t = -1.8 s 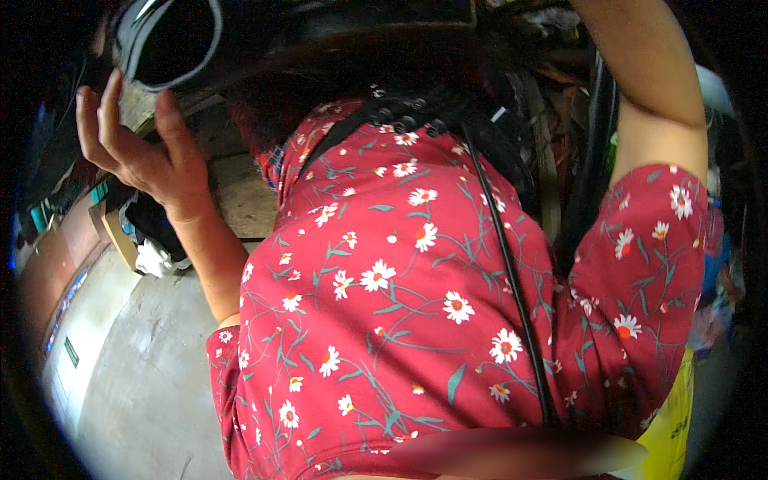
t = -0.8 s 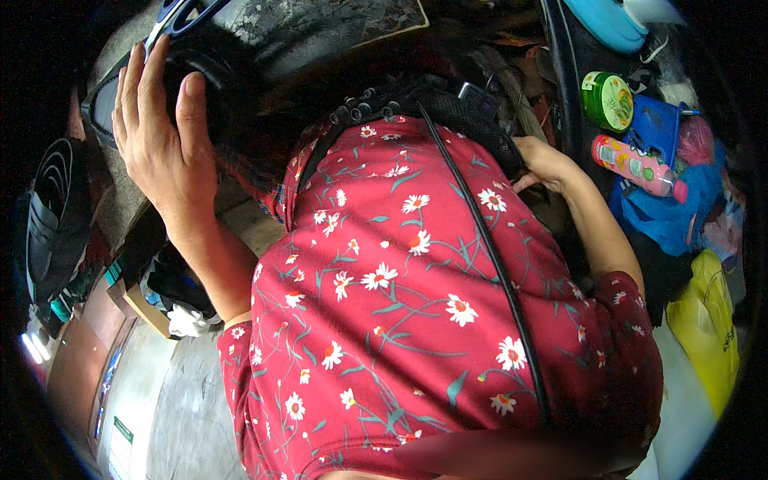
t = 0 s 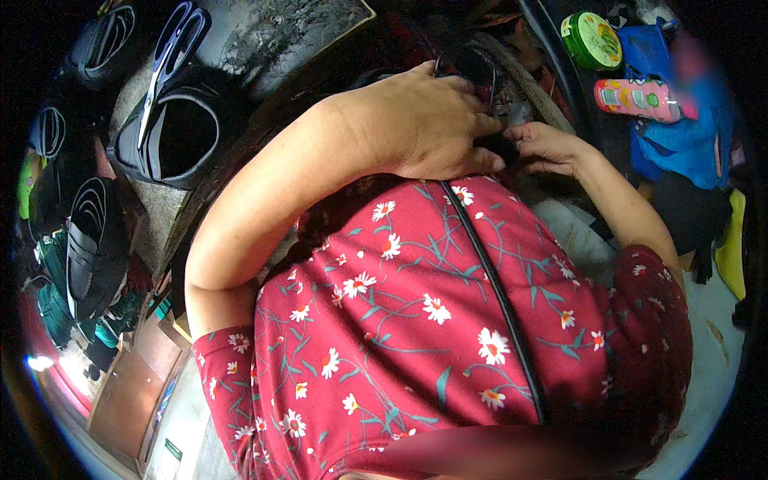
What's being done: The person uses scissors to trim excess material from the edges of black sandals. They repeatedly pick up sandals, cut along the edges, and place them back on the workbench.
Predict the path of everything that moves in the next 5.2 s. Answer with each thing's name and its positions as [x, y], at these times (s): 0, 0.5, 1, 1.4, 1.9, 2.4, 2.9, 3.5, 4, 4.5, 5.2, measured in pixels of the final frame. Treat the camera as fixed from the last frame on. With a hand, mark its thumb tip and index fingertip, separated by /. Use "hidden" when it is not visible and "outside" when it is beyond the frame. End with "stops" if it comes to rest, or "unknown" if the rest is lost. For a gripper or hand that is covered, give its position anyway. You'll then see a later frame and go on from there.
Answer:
blue-handled scissors: [160, 72] [160, 72] [160, 72] [160, 72] [160, 72] [160, 72] [160, 72] [151, 53] outside [230, 27] outside
black loafer upper with red and white lining: [168, 134] [168, 134] [168, 134] [168, 134] [168, 134] [168, 134] [168, 134] [168, 134] [168, 134] [161, 161] [155, 156]
left hand: [494, 168]/[497, 126] [477, 150]/[470, 123] [416, 70]/[412, 31] [419, 84]/[415, 57] [436, 62]/[427, 44] [212, 149]/[227, 99] [169, 222]/[137, 234] [191, 165]/[132, 169] [140, 155]/[105, 160] [153, 143]/[144, 138] [133, 172]/[128, 137]
right hand: [509, 149]/[500, 147] [499, 147]/[488, 144] [514, 149]/[507, 143] [514, 161]/[511, 169] [495, 61]/[510, 81] outside [156, 84]/[150, 72] [178, 16]/[156, 8] outside [247, 39]/outside outside

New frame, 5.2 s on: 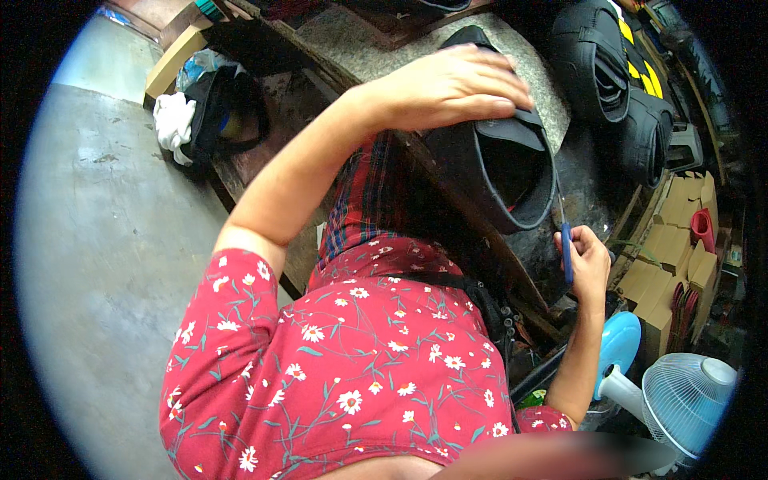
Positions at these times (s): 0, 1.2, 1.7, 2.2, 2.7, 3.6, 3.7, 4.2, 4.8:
blue-handled scissors: [563, 223] [560, 225] [560, 225] [557, 228] [559, 229] [538, 214] [539, 215] [574, 188] [579, 192]
black loafer upper with red and white lining: [494, 138] [511, 109] [514, 111] [513, 119] [513, 114] [509, 130] stops
left hand: [494, 113]/[512, 98] [495, 27]/[493, 25] [492, 40]/[489, 34] [484, 54]/[479, 52] [470, 77]/[469, 35] [482, 34]/outside [502, 43]/[491, 12] [527, 105]/[537, 102] [535, 120]/[541, 119]
right hand: [556, 235]/[565, 244] [553, 235]/[565, 244] [555, 236]/[567, 243] [554, 239]/[565, 244] [556, 241]/[567, 245] [538, 239]/[554, 234] [541, 238]/[557, 234] [581, 222]/[602, 217] [582, 222]/[603, 217]

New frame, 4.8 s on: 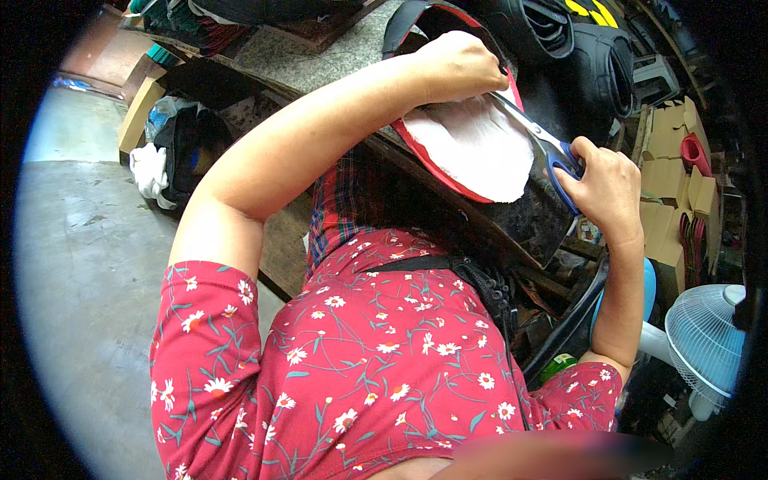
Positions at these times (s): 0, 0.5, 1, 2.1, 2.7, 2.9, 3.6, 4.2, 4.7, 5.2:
blue-handled scissors: [544, 138] [534, 134] [541, 131] [595, 168] [557, 146] [553, 140] [557, 140] [556, 133] [560, 151] [551, 127]
black loafer upper with red and white lining: [462, 106] [459, 106] [469, 102] [536, 126] [481, 109] [479, 107] [471, 112] [474, 105] stops
left hand: [481, 82]/[488, 79] [483, 69]/[490, 63] [487, 80]/[490, 77] [557, 95]/[560, 92] [495, 60]/[517, 54] [493, 64]/[511, 56] [495, 95]/[494, 82] [489, 79]/[489, 75] [475, 140]/[488, 135] [485, 59]/[505, 59]
right hand: [558, 168]/[579, 157] [544, 162]/[567, 153] [552, 162]/[578, 153] [598, 195]/[616, 189] [570, 181]/[594, 174] [567, 171]/[592, 164] [566, 175]/[591, 170] [571, 168]/[594, 157] [571, 186]/[595, 181] [567, 158]/[587, 145]

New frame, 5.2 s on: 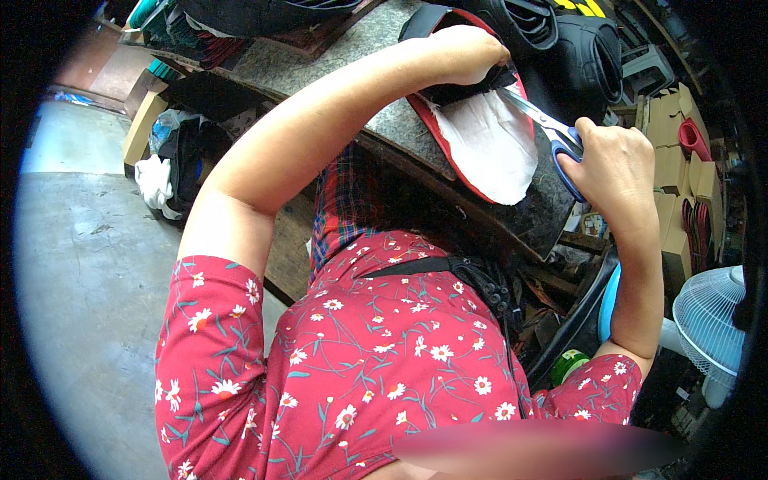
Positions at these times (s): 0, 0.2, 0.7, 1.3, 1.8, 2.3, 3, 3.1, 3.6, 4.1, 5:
blue-handled scissors: [548, 124] [554, 126] [558, 132] [547, 128] [542, 135] [510, 152] [518, 145] [515, 142] [533, 151] [538, 151] [501, 139]
black loafer upper with red and white lining: [473, 103] [472, 104] [466, 111] [462, 108] [459, 104] [459, 85] [471, 82] [471, 80] [466, 70] [474, 79] [464, 93]
left hand: [480, 62]/[501, 61] [477, 66]/[505, 65] [489, 76]/[494, 72] [479, 73]/[483, 66] [448, 41]/[435, 35] [447, 183]/[444, 143] [427, 109]/[426, 110] [434, 106]/[434, 105] [416, 91]/[424, 76] [446, 95]/[441, 94] [411, 98]/[410, 81]
right hand: [566, 153]/[586, 138] [574, 156]/[592, 138] [575, 164]/[594, 153] [560, 155]/[582, 143] [555, 174]/[575, 162] [527, 179]/[545, 164] [531, 170]/[553, 161] [531, 169]/[553, 159] [539, 168]/[568, 166] [543, 170]/[570, 168] [523, 167]/[540, 146]

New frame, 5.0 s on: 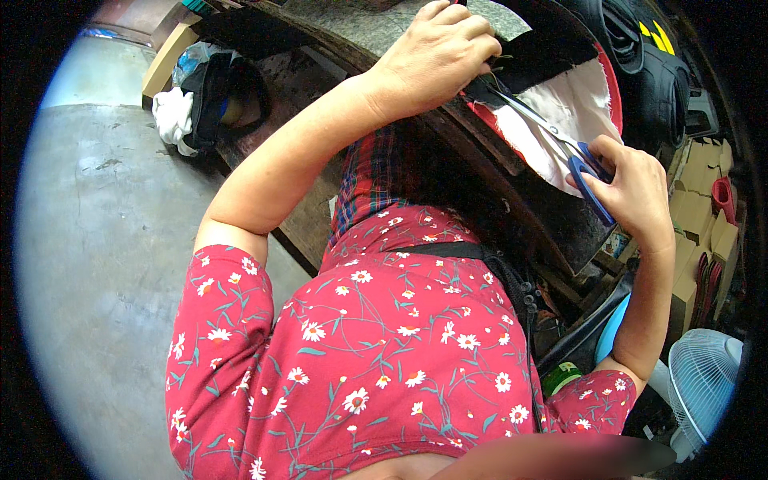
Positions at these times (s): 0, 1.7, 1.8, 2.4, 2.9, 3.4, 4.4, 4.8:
blue-handled scissors: [563, 142] [561, 145] [561, 144] [549, 135] [579, 185] [621, 196] [564, 160] [653, 143]
black loafer upper with red and white lining: [542, 86] [540, 86] [540, 84] [538, 86] [551, 86] [546, 90] [469, 114] [509, 0]
left hand: [486, 75]/[490, 58] [488, 57]/[483, 53] [485, 56]/[483, 52] [475, 72]/[474, 63] [510, 158]/[500, 109] [538, 152]/[550, 140] [440, 233]/[463, 189] outside
right hand: [578, 176]/[597, 160] [572, 180]/[592, 166] [570, 180]/[592, 166] [557, 168]/[584, 162] [579, 204]/[597, 205] [618, 200]/[621, 198] [562, 190]/[563, 183] [626, 178]/[631, 157]

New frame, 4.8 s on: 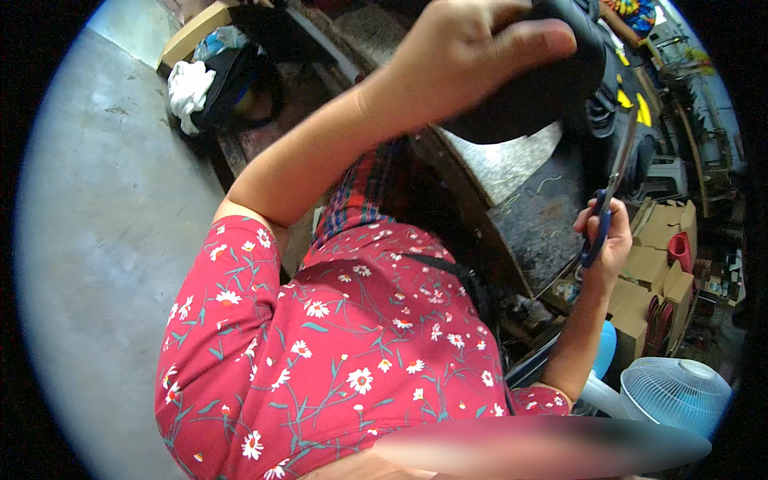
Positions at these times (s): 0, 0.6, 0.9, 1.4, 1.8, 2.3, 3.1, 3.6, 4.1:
blue-handled scissors: [611, 190] [573, 170] [565, 166] [591, 209] [567, 211] [583, 208] [564, 197] stops
black loafer upper with red and white lining: [534, 78] [538, 75] [528, 77] [580, 75] [488, 122] [518, 135] stops
nested stack of black loafer uppers: [634, 166] [634, 166] [634, 166] [634, 166] [634, 166] [634, 166] [638, 153] [625, 186] [629, 200]
left hand: [552, 63]/[530, 56] [502, 13]/[507, 0] [488, 22]/[495, 8] [517, 165]/[548, 154] [486, 228]/[522, 196] [484, 69]/[495, 43] [454, 56]/[465, 46] stops
right hand: [585, 214]/[592, 200] [550, 202]/[583, 186] [545, 196]/[567, 192] [574, 210]/[580, 213] [563, 232]/[578, 227] [581, 224]/[598, 205] [610, 169]/[640, 163] [622, 237]/[642, 214] [629, 263]/[646, 246]

